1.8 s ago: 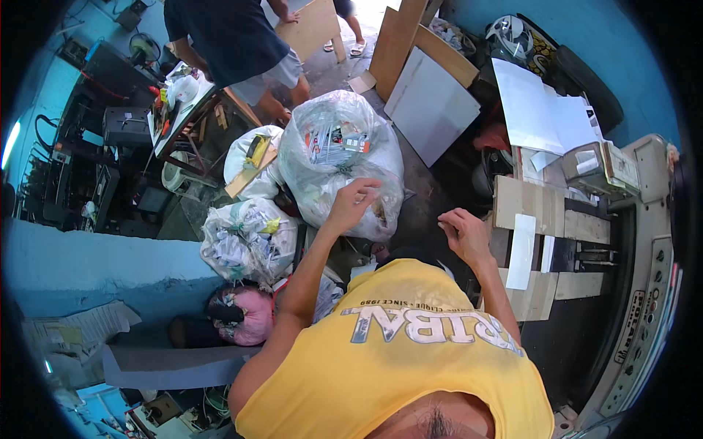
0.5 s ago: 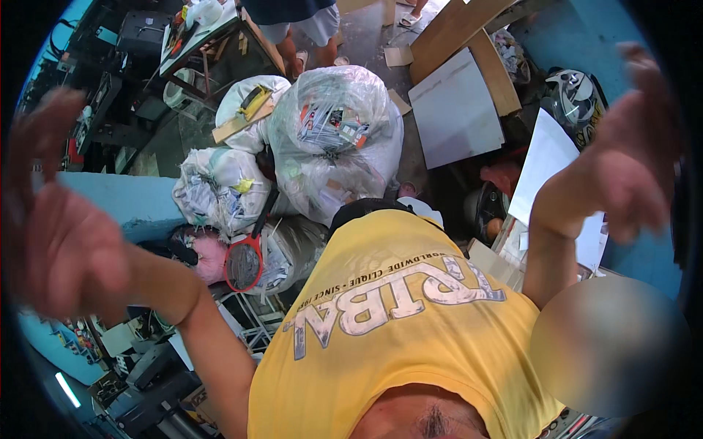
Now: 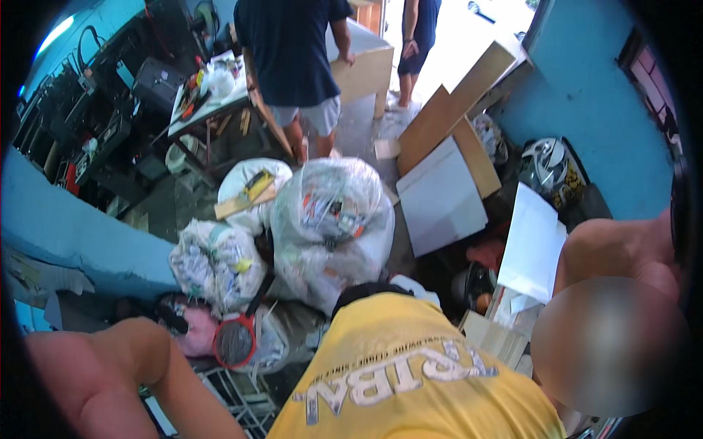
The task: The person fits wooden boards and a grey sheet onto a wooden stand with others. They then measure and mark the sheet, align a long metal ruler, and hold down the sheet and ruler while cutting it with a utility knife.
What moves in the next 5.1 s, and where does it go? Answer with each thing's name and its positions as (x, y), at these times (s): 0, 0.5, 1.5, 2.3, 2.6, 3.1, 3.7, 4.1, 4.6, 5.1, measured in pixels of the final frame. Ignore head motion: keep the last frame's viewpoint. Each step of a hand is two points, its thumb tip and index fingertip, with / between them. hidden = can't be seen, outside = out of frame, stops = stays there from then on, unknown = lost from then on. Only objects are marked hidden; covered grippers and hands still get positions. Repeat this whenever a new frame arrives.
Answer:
right hand: (619, 264)/(651, 273) (587, 149)/(605, 143) (455, 222)/(456, 218) (433, 151)/(432, 149) (431, 124)/(430, 124) (457, 196)/(456, 195) (451, 181)/(449, 181) (427, 129)/(426, 130) (440, 132)/(440, 134) (432, 118)/(433, 120)

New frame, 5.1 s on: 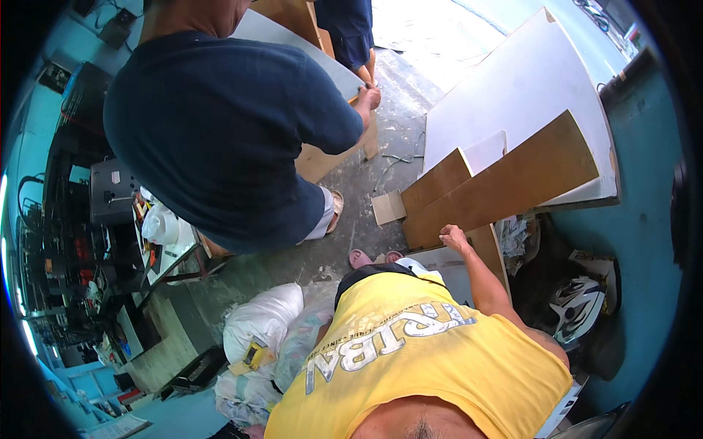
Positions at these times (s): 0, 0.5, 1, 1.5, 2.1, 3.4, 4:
left hand: (332, 310)/(330, 307) (314, 317)/(321, 319) (327, 340)/(328, 341) (336, 340)/(335, 342) (324, 326)/(326, 329) (335, 337)/(333, 334) (329, 331)/(329, 331)
right hand: (441, 238)/(443, 233) (430, 259)/(432, 254) (429, 251)/(429, 246) (430, 249)/(430, 245) (431, 251)/(430, 247) (427, 250)/(427, 245) (426, 244)/(427, 241)

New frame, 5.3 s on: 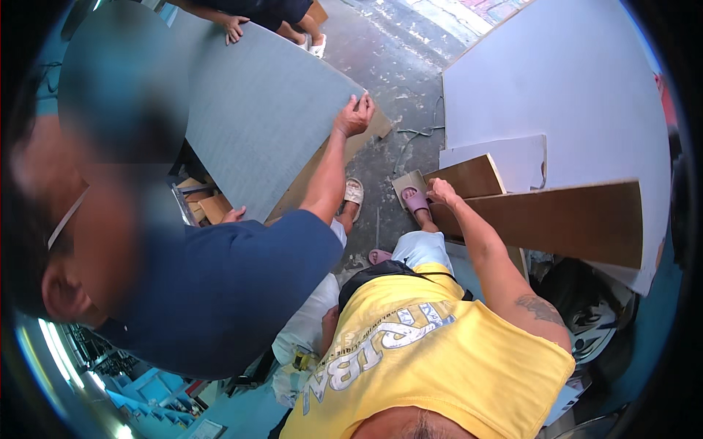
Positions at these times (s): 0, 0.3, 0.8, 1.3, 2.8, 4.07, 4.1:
left hand: (338, 316)/(339, 313) (345, 310)/(345, 306) (351, 302)/(349, 296) (355, 300)/(353, 296) (347, 312)/(349, 312) (342, 311)/(343, 308) (342, 311)/(342, 308)
right hand: (429, 193)/(430, 188) (433, 179)/(434, 175) (430, 184)/(430, 179) (436, 184)/(440, 174) (431, 260)/(433, 256) (437, 255)/(437, 251) (438, 254)/(437, 250)

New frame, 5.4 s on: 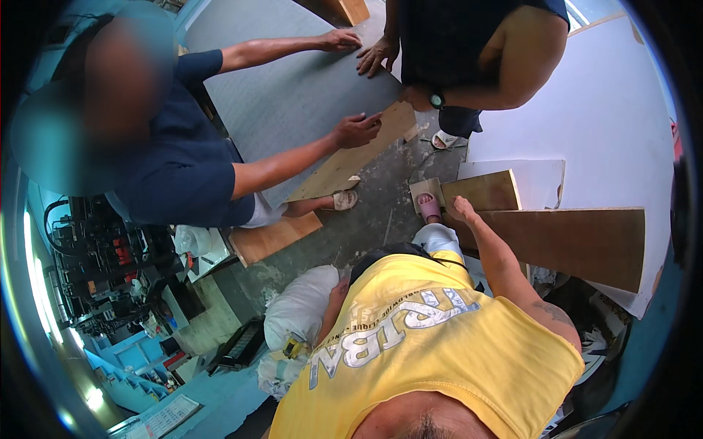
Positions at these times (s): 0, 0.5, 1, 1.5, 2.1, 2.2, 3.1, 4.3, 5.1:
right hand: (451, 208)/(453, 206) (448, 205)/(451, 203) (447, 202)/(450, 205) (448, 206)/(451, 207) (451, 215)/(453, 214) (451, 216)/(453, 215) (458, 221)/(460, 221) (454, 207)/(454, 205) (406, 98)/(411, 87)

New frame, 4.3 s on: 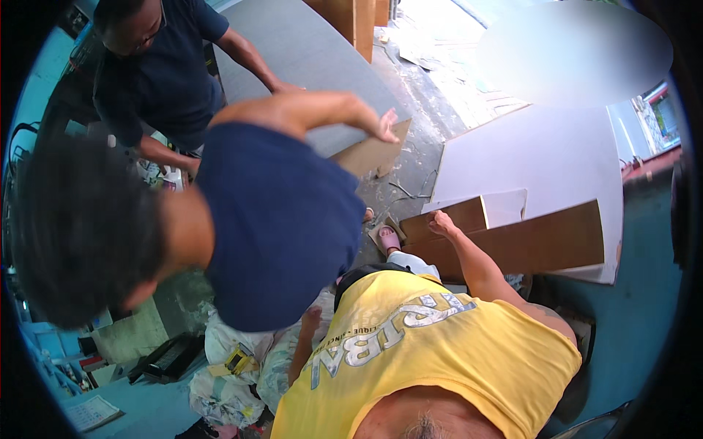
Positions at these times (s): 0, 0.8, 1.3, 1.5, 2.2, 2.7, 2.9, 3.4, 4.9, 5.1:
grey laminate sheet: (308, 60) (308, 60) (318, 64) (327, 60) (327, 60) (324, 58) (322, 59) (329, 57) (302, 64) (302, 64)
left hand: (322, 309)/(322, 311) (311, 205)/(306, 199) (356, 110)/(358, 95) (375, 91)/(372, 73) (377, 95)/(368, 70) (377, 93)/(364, 71) (376, 93)/(364, 72) (384, 91)/(375, 73) (363, 240)/(357, 246) (370, 235)/(363, 240)
right hand: (432, 222)/(431, 222) (409, 122)/(413, 116) (403, 122)/(407, 106) (404, 123)/(405, 106) (401, 106)/(397, 98) (401, 104)/(396, 95) (399, 104)/(395, 97) (407, 110)/(403, 98) (418, 122)/(417, 126) (413, 116)/(413, 120)

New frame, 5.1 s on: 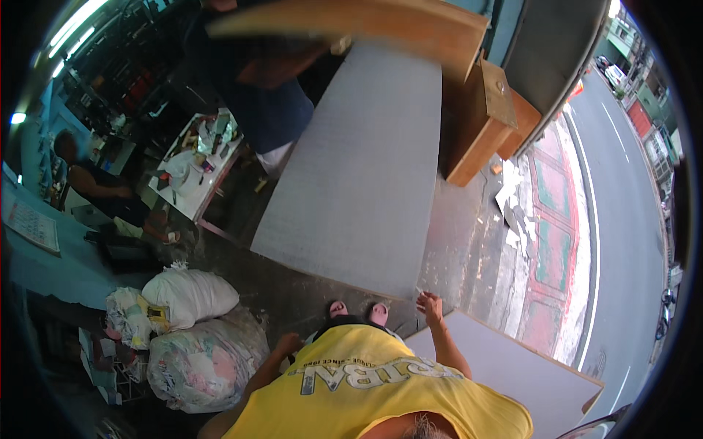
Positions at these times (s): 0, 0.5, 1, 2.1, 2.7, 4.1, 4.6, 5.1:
orange-brown notched plywood board: (368, 24) (368, 24) (368, 24) (368, 24) hidden (312, 200) stops
left hand: (304, 341)/(298, 338) (298, 335)/(289, 327) (284, 321)/(278, 313) (235, 339)/(237, 339) (242, 329)/(242, 324) (231, 321)/(231, 317) (240, 317)/(240, 313) (237, 322)/(238, 315)
right hand: (422, 293)/(421, 293) (416, 290)/(414, 290) (418, 298)/(417, 300) (359, 275)/(383, 267) unknown

